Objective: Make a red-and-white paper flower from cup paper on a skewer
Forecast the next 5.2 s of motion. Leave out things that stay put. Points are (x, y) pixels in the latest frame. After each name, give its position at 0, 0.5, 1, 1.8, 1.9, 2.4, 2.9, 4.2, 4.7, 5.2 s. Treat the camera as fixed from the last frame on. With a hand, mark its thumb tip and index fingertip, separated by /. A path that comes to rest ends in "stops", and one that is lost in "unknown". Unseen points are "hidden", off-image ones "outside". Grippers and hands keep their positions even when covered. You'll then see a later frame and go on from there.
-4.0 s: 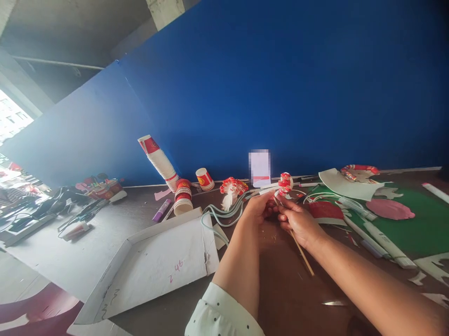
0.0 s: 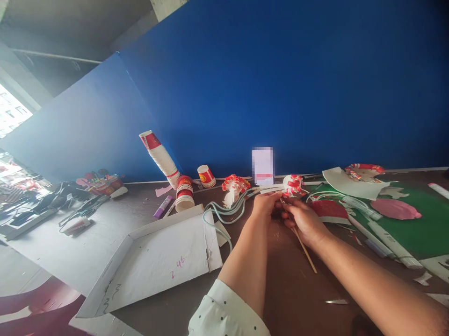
right hand: (281, 205)/(280, 197) (281, 203)/(281, 196) (283, 197)/(283, 197) (284, 196)/(284, 196) (285, 196)/(285, 196) (285, 195)/(283, 195) (283, 199)/(281, 196) stops

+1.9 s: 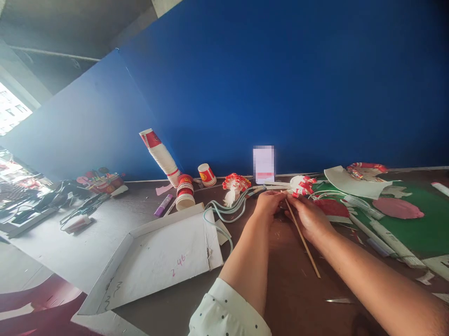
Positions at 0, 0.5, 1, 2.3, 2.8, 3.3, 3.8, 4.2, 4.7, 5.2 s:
red-and-white paper flower: (302, 185) (295, 181) (298, 186) (296, 184) (295, 185) (296, 186) (293, 184) (289, 185) stops

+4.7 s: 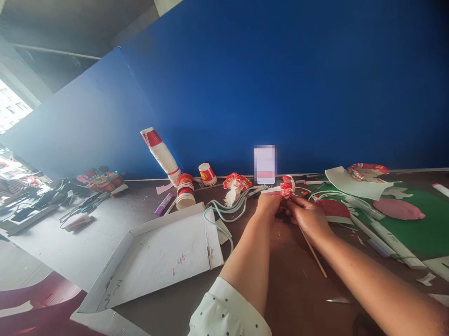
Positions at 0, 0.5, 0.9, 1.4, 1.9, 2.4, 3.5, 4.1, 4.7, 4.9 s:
red-and-white paper flower: (288, 186) (288, 186) (290, 185) (295, 186) (295, 187) (294, 187) (299, 185) (295, 186) (294, 190) (299, 195)
left hand: (288, 195)/(288, 197) (289, 195)/(284, 196) (290, 196)/(285, 195) (292, 193)/(285, 196) (289, 193)/(284, 194) (289, 191)/(284, 192) (283, 194)/(281, 193) (273, 182)/(271, 188) (269, 191)/(271, 191) (273, 192)/(275, 192)
right hand: (285, 200)/(284, 193) (284, 201)/(283, 195) (286, 201)/(284, 195) (284, 200)/(283, 197) (283, 200)/(283, 196) (284, 200)/(284, 194) (290, 196)/(293, 195) (289, 199)/(290, 194) (278, 210)/(279, 205) (278, 205)/(278, 199)

